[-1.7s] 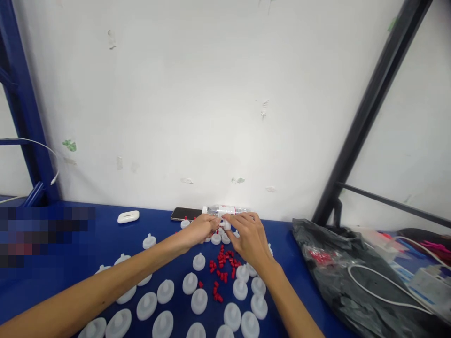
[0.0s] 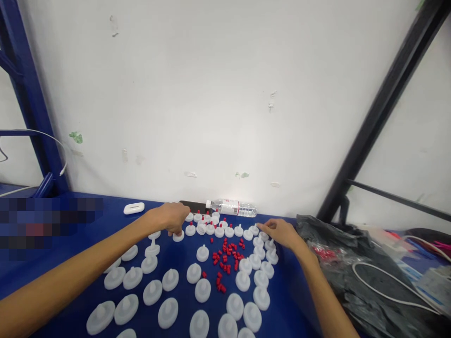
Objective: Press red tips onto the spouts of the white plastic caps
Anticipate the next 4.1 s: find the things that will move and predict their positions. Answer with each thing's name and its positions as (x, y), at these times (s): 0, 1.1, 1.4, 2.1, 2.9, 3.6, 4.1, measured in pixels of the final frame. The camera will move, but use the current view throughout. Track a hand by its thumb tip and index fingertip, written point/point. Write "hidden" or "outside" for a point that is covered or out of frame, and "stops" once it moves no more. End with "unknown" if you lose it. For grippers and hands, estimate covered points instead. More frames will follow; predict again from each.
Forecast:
white plastic spout cap: (178, 236) (230, 210) (281, 210) (268, 234) stops
white plastic spout cap: (201, 228) hidden hidden hidden (204, 227) (222, 221) (227, 227)
left hand: (177, 235)/(174, 233) (232, 212)/(212, 222) (230, 243)/(221, 249) (210, 254)/(197, 255) (209, 233)/(198, 229) (222, 228)/(223, 219) (230, 224)/(224, 220)
right hand: (260, 225)/(264, 231) (242, 216)/(235, 208) (274, 205)/(275, 208) (265, 222)/(268, 231) (270, 216)/(269, 227) (228, 221)/(236, 234) (232, 215)/(232, 232)

